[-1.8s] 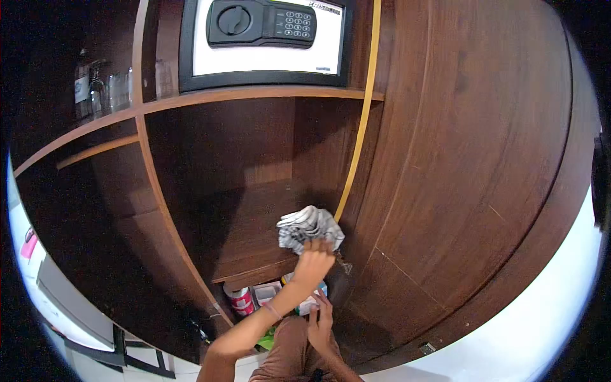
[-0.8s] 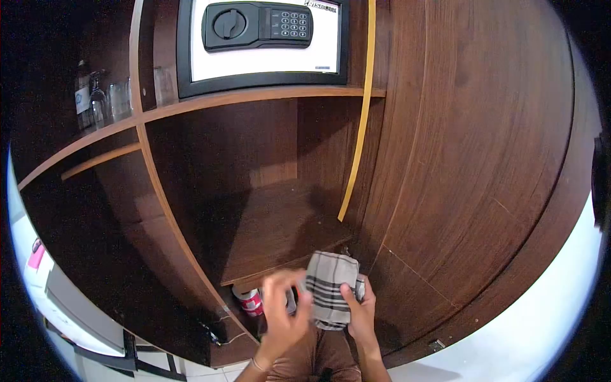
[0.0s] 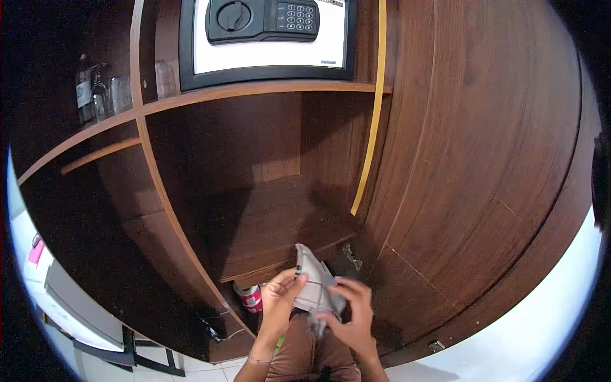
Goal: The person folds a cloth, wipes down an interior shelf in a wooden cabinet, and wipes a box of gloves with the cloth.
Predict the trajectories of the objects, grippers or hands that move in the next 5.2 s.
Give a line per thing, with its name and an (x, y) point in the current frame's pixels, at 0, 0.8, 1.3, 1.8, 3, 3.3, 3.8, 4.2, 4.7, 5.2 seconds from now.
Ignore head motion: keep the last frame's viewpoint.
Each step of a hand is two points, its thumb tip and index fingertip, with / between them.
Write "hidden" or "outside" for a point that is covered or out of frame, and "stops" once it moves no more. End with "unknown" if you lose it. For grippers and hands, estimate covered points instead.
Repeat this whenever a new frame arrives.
grey-white checked cloth: (316, 287) (321, 294) (328, 295) (320, 279) (311, 308) (320, 307) (324, 311) (309, 313) (302, 308) (312, 315)
left hand: (305, 279)/(305, 271) (306, 297)/(314, 270) (314, 297)/(318, 261) (320, 294)/(307, 257) (276, 278)/(272, 246) (285, 309)/(285, 289) (313, 329)/(300, 289) (302, 326)/(293, 294) (281, 323)/(281, 297) (288, 312)/(277, 295)
right hand: (321, 304)/(339, 281) (340, 289)/(339, 285) (328, 298)/(330, 293) (323, 309)/(318, 298) (323, 322)/(323, 306) (333, 307)/(333, 297) (337, 303)/(353, 284) (325, 326)/(326, 297) (327, 320)/(320, 300) (331, 306)/(336, 296)

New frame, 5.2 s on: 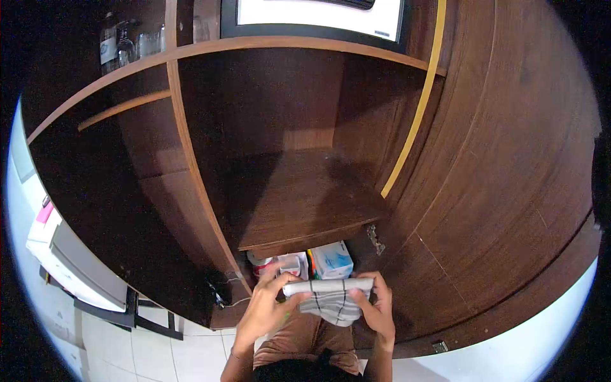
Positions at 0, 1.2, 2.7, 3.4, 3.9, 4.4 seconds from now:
grey-white checked cloth: (329, 297) (326, 308) (263, 226) (282, 212) (270, 188) (266, 194)
left hand: (305, 291)/(297, 271) (300, 301)/(301, 294) (236, 245)/(213, 229) (233, 246)/(214, 234) (233, 246)/(216, 236) (255, 254)/(258, 252)
right hand: (350, 290)/(356, 280) (357, 315)/(341, 308) (261, 259)/(255, 228) (259, 231)/(263, 204) (247, 200)/(253, 179) (240, 209)/(246, 186)

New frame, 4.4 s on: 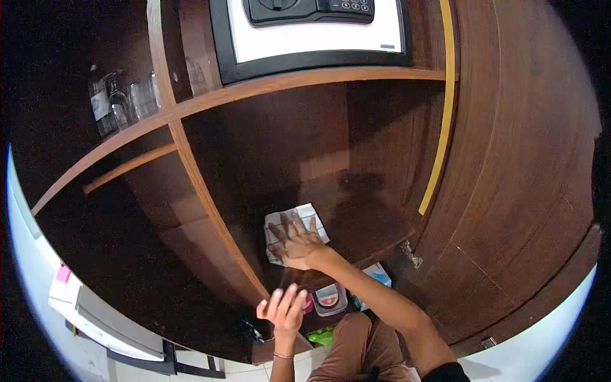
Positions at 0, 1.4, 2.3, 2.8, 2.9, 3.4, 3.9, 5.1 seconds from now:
grey-white checked cloth: (295, 231) (289, 207) (305, 195) (351, 194) (354, 199) (349, 206) (375, 221) (385, 249)
white and blue box of latex gloves: (375, 277) (375, 277) (375, 277) (375, 277) (375, 277) (375, 277) (375, 277) (367, 288)
left hand: (296, 296)/(299, 293) (297, 293)/(302, 277) (295, 295)/(302, 279) (293, 296)/(301, 279) (293, 295)/(301, 279) (293, 296)/(300, 278) (294, 297)/(301, 277) (370, 282)/(361, 281)
right hand: (271, 252)/(272, 226) (269, 224)/(272, 203) (290, 211)/(292, 193) (331, 203)/(336, 186) (334, 210)/(338, 192) (328, 218)/(331, 199) (353, 235)/(354, 211) (365, 273)/(373, 236)

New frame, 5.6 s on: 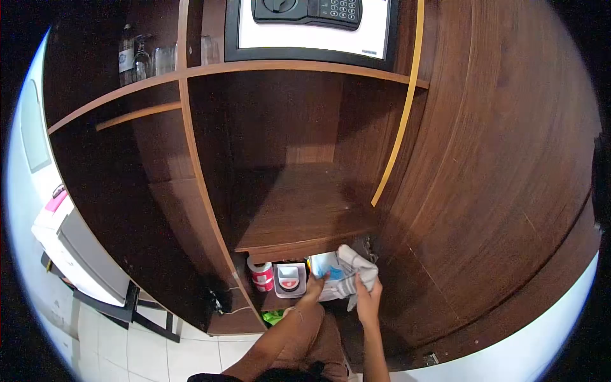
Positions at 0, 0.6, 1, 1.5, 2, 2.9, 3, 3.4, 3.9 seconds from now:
grey-white checked cloth: (353, 272) (363, 298) (363, 297) (306, 298) (297, 304) (312, 256) (313, 256) (283, 288) (297, 286)
white and blue box of latex gloves: (327, 267) (312, 274) (302, 297) (290, 290) (270, 293) (267, 276) (267, 275) (270, 255) (274, 255)
left hand: (329, 273)/(324, 270) (314, 280)/(298, 272) (279, 308)/(284, 302) (280, 320)/(263, 294) (264, 323)/(247, 296) (248, 301)/(238, 284) (244, 300)/(237, 283) (240, 289)/(239, 273) (281, 310)/(250, 262)
right hand: (353, 277)/(357, 267) (373, 295)/(373, 290) (364, 304)/(369, 297) (280, 339)/(284, 298) (267, 342)/(275, 300) (278, 289)/(293, 247) (281, 288)/(298, 248) (261, 320)/(271, 280) (279, 314)/(284, 279)

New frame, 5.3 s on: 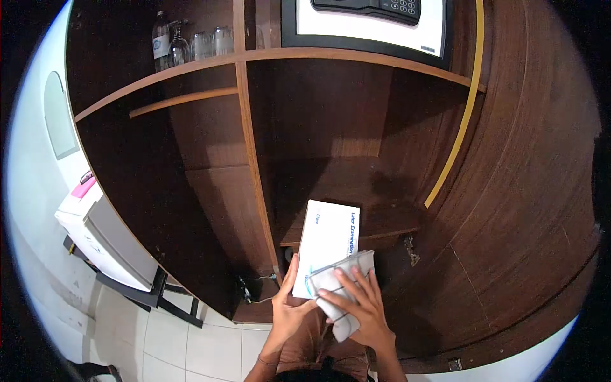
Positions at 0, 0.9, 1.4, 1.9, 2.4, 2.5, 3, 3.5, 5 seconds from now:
grey-white checked cloth: (341, 288) (340, 278) (347, 239) (334, 252) (344, 246) (339, 253) (349, 226) (342, 220) (342, 225)
left hand: (324, 300)/(296, 259) (318, 296)/(292, 256) stops
right hand: (322, 325)/(320, 294) (319, 312)/(320, 276) (325, 270)/(330, 225) (302, 292)/(309, 241) (312, 275)/(335, 231) (301, 290)/(313, 243) (313, 256)/(335, 211) (314, 243)/(321, 206) (316, 255)/(319, 215)

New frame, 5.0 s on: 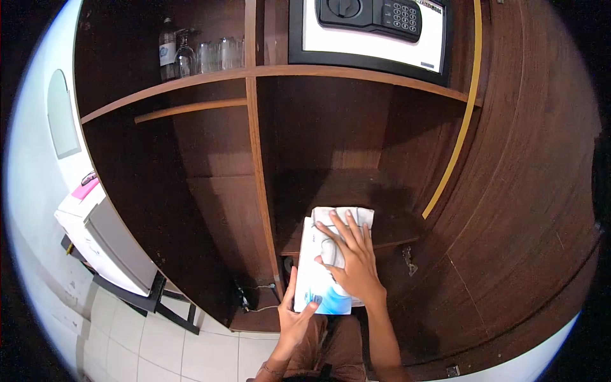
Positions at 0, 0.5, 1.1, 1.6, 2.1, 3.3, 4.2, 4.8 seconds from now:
grey-white checked cloth: (341, 235) (343, 257) (328, 244) (350, 243) (346, 237) (340, 236) (331, 257) (338, 270)
left hand: (319, 299)/(294, 270) (319, 300)/(292, 270) (317, 299)/(292, 272) (318, 299)/(293, 271) (318, 299)/(293, 271) (339, 315)/(294, 266) stops
right hand: (316, 263)/(320, 225) (325, 296)/(323, 260) (303, 286)/(301, 242) (324, 272)/(337, 233) (323, 269)/(330, 224) (330, 262)/(323, 230) (314, 294)/(309, 260) (330, 306)/(315, 280)

